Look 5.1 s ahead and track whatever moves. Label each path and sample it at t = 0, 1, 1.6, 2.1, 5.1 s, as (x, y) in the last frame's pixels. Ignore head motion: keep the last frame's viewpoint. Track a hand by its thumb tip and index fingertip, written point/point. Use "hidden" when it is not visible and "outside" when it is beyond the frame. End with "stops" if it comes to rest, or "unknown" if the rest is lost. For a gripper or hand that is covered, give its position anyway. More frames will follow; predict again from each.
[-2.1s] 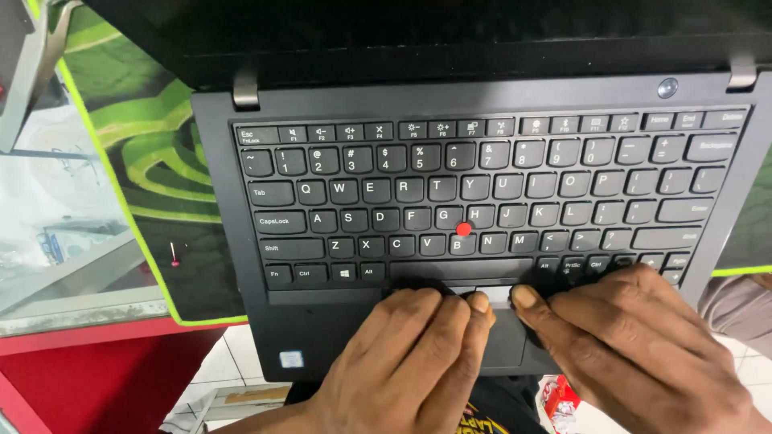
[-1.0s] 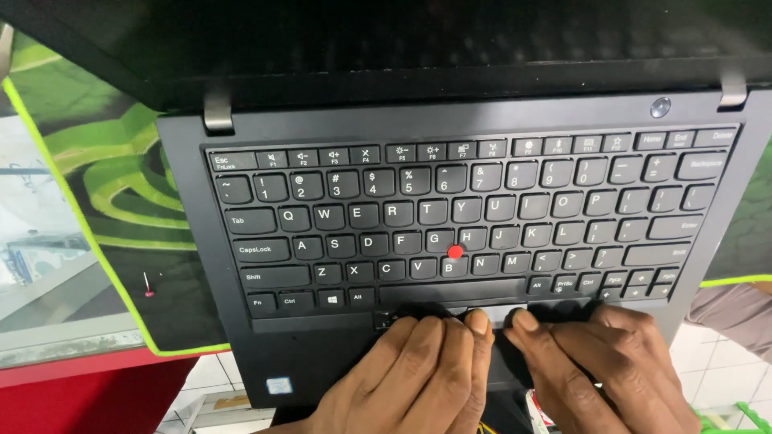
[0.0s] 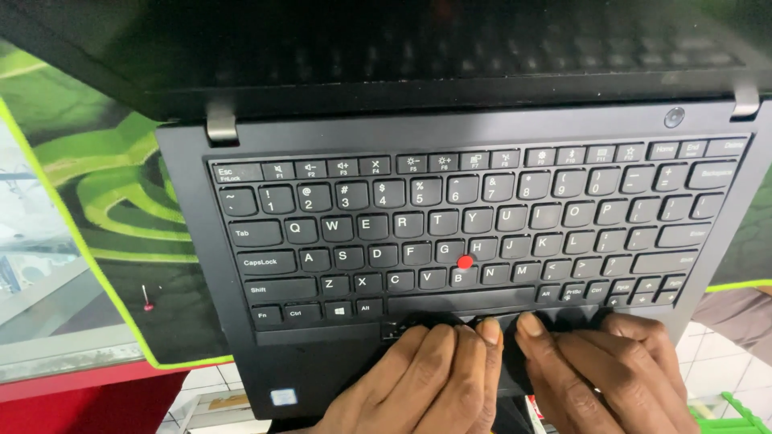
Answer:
black trackpad button cap with red stripe: (508, 323) (503, 324) (507, 325) (510, 322) (639, 265)
black ThinkPad laptop: (464, 242) (464, 242) (464, 242) (464, 242) (511, 234)
left hand: (495, 319)/(495, 332) (482, 324)/(468, 343) (488, 313)/(473, 345) (502, 321)/(489, 336) (469, 394)/(480, 358)
right hand: (533, 329)/(527, 321) (537, 335)/(532, 323) (550, 333)/(527, 324) (545, 358)/(515, 332) (666, 283)/(649, 266)

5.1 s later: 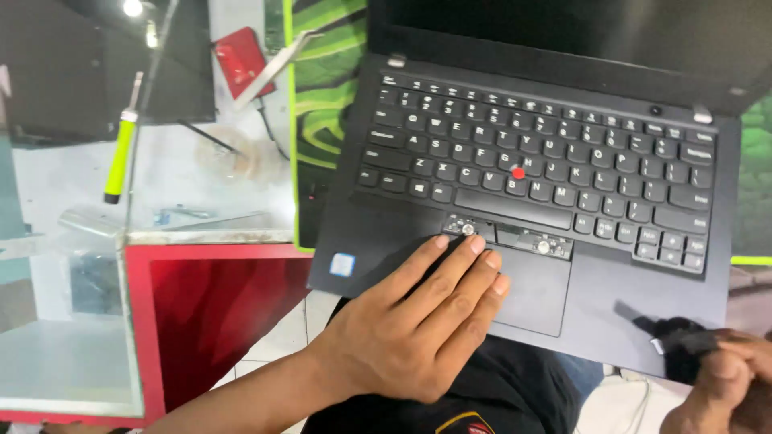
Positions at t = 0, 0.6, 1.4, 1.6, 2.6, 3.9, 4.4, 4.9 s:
curved metal tweezers: (268, 74) (211, 124) (453, 244) (454, 242) (450, 246) (481, 237) (468, 247) (473, 247)
black trackpad button cap with red stripe: (694, 341) (623, 347) (470, 369) (472, 365) (473, 361) (497, 353) stops
black ThinkPad laptop: (521, 162) (471, 178) stops
left hand: (485, 317)/(498, 284) (207, 132)/(179, 113) (443, 265)/(430, 283) (446, 268)/(434, 280) (450, 276)/(429, 300) (478, 271)/(459, 294) (469, 275)/(445, 298) (469, 279)/(452, 295)
right hand: (733, 353)/(709, 350) (663, 342)/(656, 351) (489, 356)/(494, 356) (494, 352)/(496, 355) (499, 351)/(500, 352) (514, 345)/(517, 348) stops

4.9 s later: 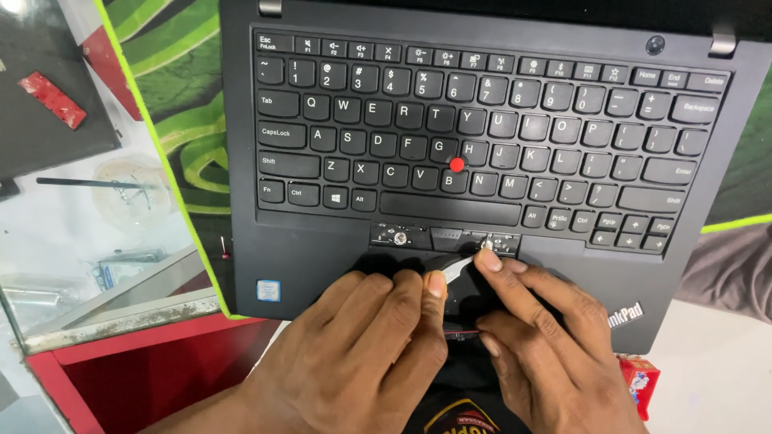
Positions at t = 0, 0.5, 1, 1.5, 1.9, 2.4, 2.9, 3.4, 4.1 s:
curved metal tweezers: (446, 275) (443, 278) (446, 273) (443, 273) (444, 273) (443, 273) (444, 274) (443, 277) (475, 279)
black trackpad button cap with red stripe: (462, 334) (460, 333) (463, 336) (460, 334) (461, 332) (458, 331) (459, 331) (459, 334) (479, 339)
left hand: (443, 288)/(425, 304) (444, 288)/(423, 305) (442, 288)/(431, 295) (445, 285)/(424, 305) (442, 283)/(423, 306) (435, 291)/(427, 290) (431, 307)/(432, 277) (418, 325)/(432, 278) (459, 333)/(462, 293)
right hand: (484, 329)/(485, 326) (485, 329)/(486, 325) (485, 332)/(487, 328) (483, 329)/(486, 325) (483, 326)/(486, 322) (485, 325)/(486, 322) (485, 326)/(486, 323) (486, 329)/(487, 326) (505, 333)/(504, 331)

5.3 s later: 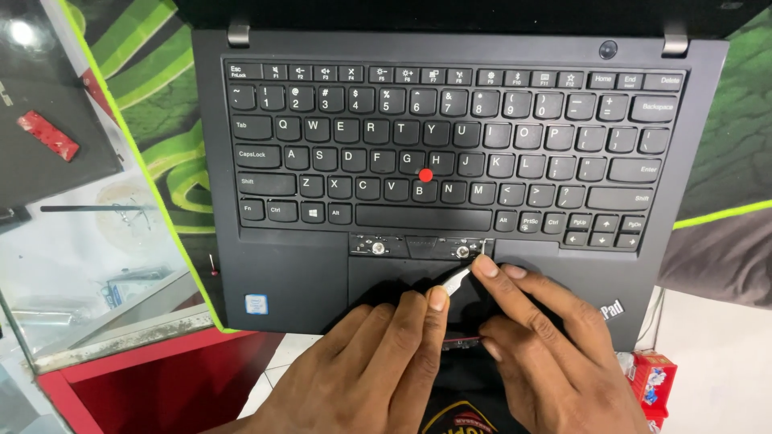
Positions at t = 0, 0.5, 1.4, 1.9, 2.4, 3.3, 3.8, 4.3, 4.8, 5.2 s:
curved metal tweezers: (449, 287) (447, 287) (429, 285) (429, 286) (412, 289) (411, 286) (410, 284) (410, 285) (394, 295) (408, 296)
black trackpad button cap with red stripe: (462, 342) (462, 345) (449, 341) (448, 343) (432, 348) (433, 343) (432, 342) (432, 343) (463, 330) (452, 365)
left hand: (424, 330)/(437, 292) (422, 331)/(436, 294) (408, 326)/(418, 289) (405, 331)/(419, 293) (384, 330)/(397, 296) (387, 336)/(399, 296) (389, 339)/(397, 294) (387, 340)/(396, 293) (356, 335)/(372, 300) (382, 336)/(393, 301)
right hand: (487, 331)/(489, 327) (488, 336)/(490, 337) (477, 330)/(478, 333) (473, 331)/(475, 331) (457, 330)/(459, 334) (460, 321)/(463, 332) (460, 320)/(459, 330) (461, 320)/(459, 330) (493, 329)/(491, 312) (480, 350)/(483, 340)

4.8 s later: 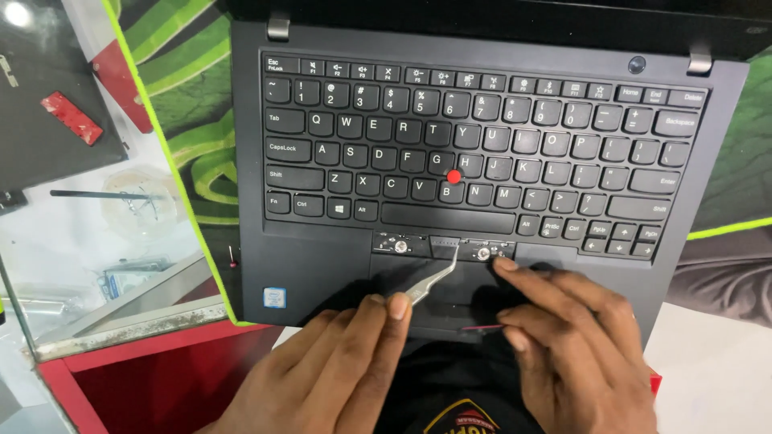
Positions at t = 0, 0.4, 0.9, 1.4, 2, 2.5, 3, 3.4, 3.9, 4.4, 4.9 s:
curved metal tweezers: (416, 293) (431, 294) (443, 288) (455, 278) (470, 290) (458, 300) (460, 296) (468, 298) (461, 303) stops
black trackpad button cap with red stripe: (482, 330) (470, 365) (453, 358) (464, 347) (468, 348) (471, 349) stops
left hand: (377, 331)/(396, 297) (405, 333)/(418, 298) (418, 345)/(432, 299) (445, 352)/(447, 297) (475, 364)/(462, 315) (447, 369)/(459, 321) (450, 360)/(461, 320) (461, 360)/(468, 316) (449, 362)/(464, 320) (454, 360)/(463, 319) (459, 336)/(463, 317)
right hand: (514, 329)/(509, 313) (500, 350)/(500, 340) (471, 342)/(482, 341) (480, 337)/(484, 335) (485, 342)/(485, 333) (483, 338)/(492, 338) (491, 348)/(487, 337) (493, 346)/(488, 336) (493, 346)/(491, 341) stops

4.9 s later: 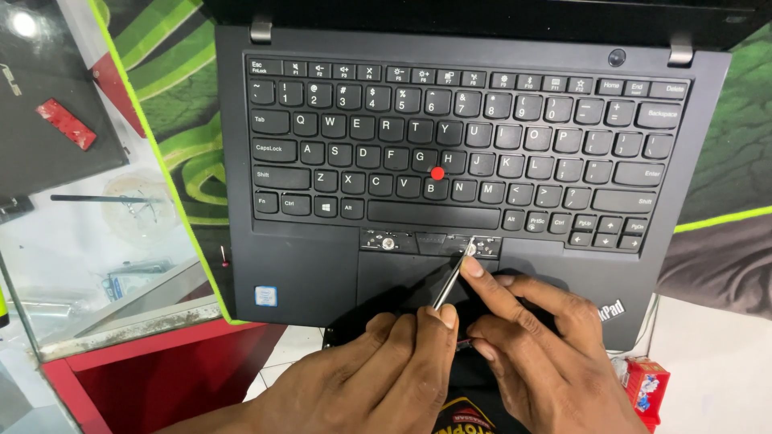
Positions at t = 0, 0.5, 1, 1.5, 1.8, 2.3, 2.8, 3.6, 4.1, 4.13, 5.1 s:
curved metal tweezers: (440, 298) (441, 297) (440, 298) (439, 298) (439, 297) (437, 297) (127, 174) (160, 197) stops
black trackpad button cap with red stripe: (463, 344) (464, 344) (464, 344) (464, 344) (463, 343) (464, 349) (527, 308) (476, 291) (471, 251) stops
left hand: (444, 329)/(447, 310) (442, 323)/(448, 313) (444, 321)/(447, 314) (446, 317)/(447, 312) (446, 315)/(447, 312) (445, 332)/(446, 322) (111, 204)/(115, 181) (438, 321)/(448, 288) (458, 280)/(448, 257) (458, 278)/(448, 256) (455, 256)/(451, 235)
right hand: (481, 340)/(480, 335) (480, 339)/(482, 336) (482, 338)/(483, 336) (482, 335)/(482, 334) (483, 336)/(483, 337) (490, 347)/(488, 340) (555, 309)/(552, 309) (507, 292)/(502, 294) (512, 276)/(492, 257) (511, 273)/(493, 256) (515, 259)/(493, 248)

